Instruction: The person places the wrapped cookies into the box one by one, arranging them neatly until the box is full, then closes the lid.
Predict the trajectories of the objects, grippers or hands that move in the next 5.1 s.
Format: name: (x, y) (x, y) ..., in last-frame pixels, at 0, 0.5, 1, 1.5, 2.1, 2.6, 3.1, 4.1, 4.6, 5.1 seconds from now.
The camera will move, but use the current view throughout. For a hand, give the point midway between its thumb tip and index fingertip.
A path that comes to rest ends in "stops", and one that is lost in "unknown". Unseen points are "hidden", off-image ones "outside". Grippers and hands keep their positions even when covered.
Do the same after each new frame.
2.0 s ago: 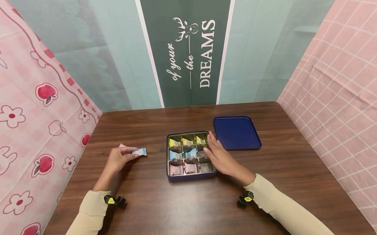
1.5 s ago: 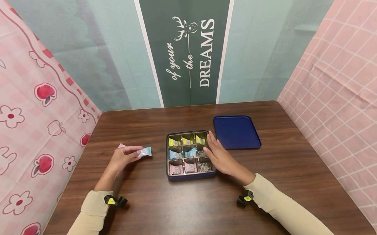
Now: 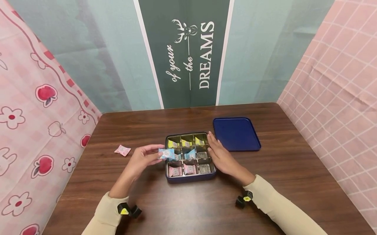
blue wrapped cookie: (167, 154) (177, 154) (183, 150) (190, 149) (194, 151) (197, 151) (200, 152) stops
left hand: (165, 151) (176, 152) (183, 149) (190, 149) (195, 149) (198, 149) (200, 151) (196, 148) (187, 145) (179, 144)

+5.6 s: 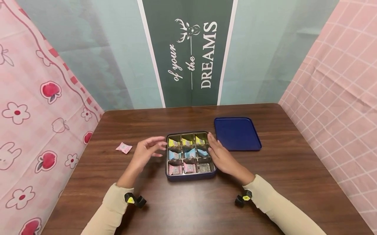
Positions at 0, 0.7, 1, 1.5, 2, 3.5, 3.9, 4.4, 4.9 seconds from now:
pink wrapped cookie: (124, 148) (124, 148) (124, 148) (124, 148) (124, 147) (128, 151) (130, 149) (136, 148) (142, 149)
left hand: (166, 141) (145, 145) (138, 144) (128, 142) (128, 146) (129, 153) (131, 151) (136, 150) (142, 151)

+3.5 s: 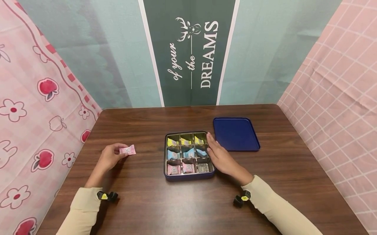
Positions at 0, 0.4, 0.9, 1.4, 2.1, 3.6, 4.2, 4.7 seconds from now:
pink wrapped cookie: (127, 150) (129, 149) (136, 147) (142, 149) (155, 153) (179, 154) (187, 154) (194, 156)
left hand: (128, 152) (130, 150) (135, 150) (141, 151) (155, 154) (178, 155) (187, 155) (194, 156)

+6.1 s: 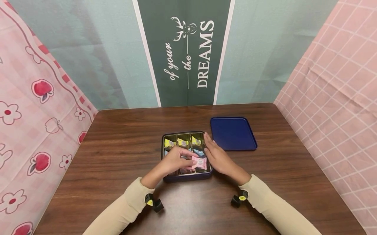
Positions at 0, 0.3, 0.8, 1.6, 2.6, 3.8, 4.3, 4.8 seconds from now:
dark blue tin lid: (233, 134) (233, 134) (233, 134) (233, 134) (232, 134) (233, 128) (229, 121) (223, 117)
left hand: (201, 162) (201, 162) (204, 150) (219, 122) (228, 127) (222, 122) (214, 117) (205, 115)
right hand: (208, 143) (209, 143) (212, 138) (256, 122) (256, 132) (259, 126) (256, 119) (251, 115)

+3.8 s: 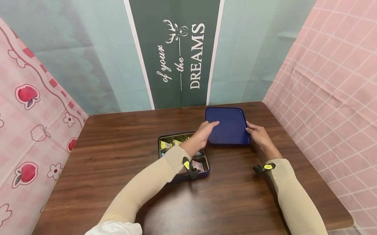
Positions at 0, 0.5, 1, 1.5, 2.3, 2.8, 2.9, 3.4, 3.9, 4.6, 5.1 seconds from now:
dark blue tin lid: (227, 127) (223, 120) (218, 116) (210, 112) (196, 105) (191, 102) (191, 103) (192, 104) (187, 107) (186, 109) (184, 108)
left hand: (217, 121) (209, 117) (201, 115) (191, 111) (172, 105) (164, 104) (163, 104) (161, 103) (165, 105) (163, 110) (161, 111)
right hand: (251, 124) (249, 117) (244, 113) (238, 110) (224, 103) (219, 100) (218, 100) (220, 102) (214, 104) (213, 107) (211, 108)

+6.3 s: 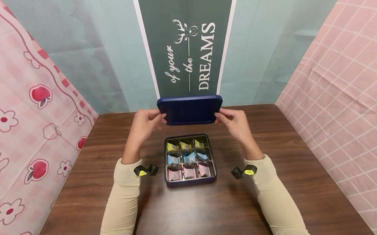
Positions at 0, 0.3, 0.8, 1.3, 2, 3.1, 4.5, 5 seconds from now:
dark blue tin lid: (190, 110) (190, 112) (189, 114) (190, 116) (192, 120) (190, 139) (188, 156) (189, 157)
left hand: (168, 115) (167, 113) (166, 111) (167, 109) (171, 115) (170, 136) (169, 156) (169, 158)
right hand: (219, 113) (219, 113) (218, 112) (219, 109) (219, 110) (216, 131) (212, 147) (212, 148)

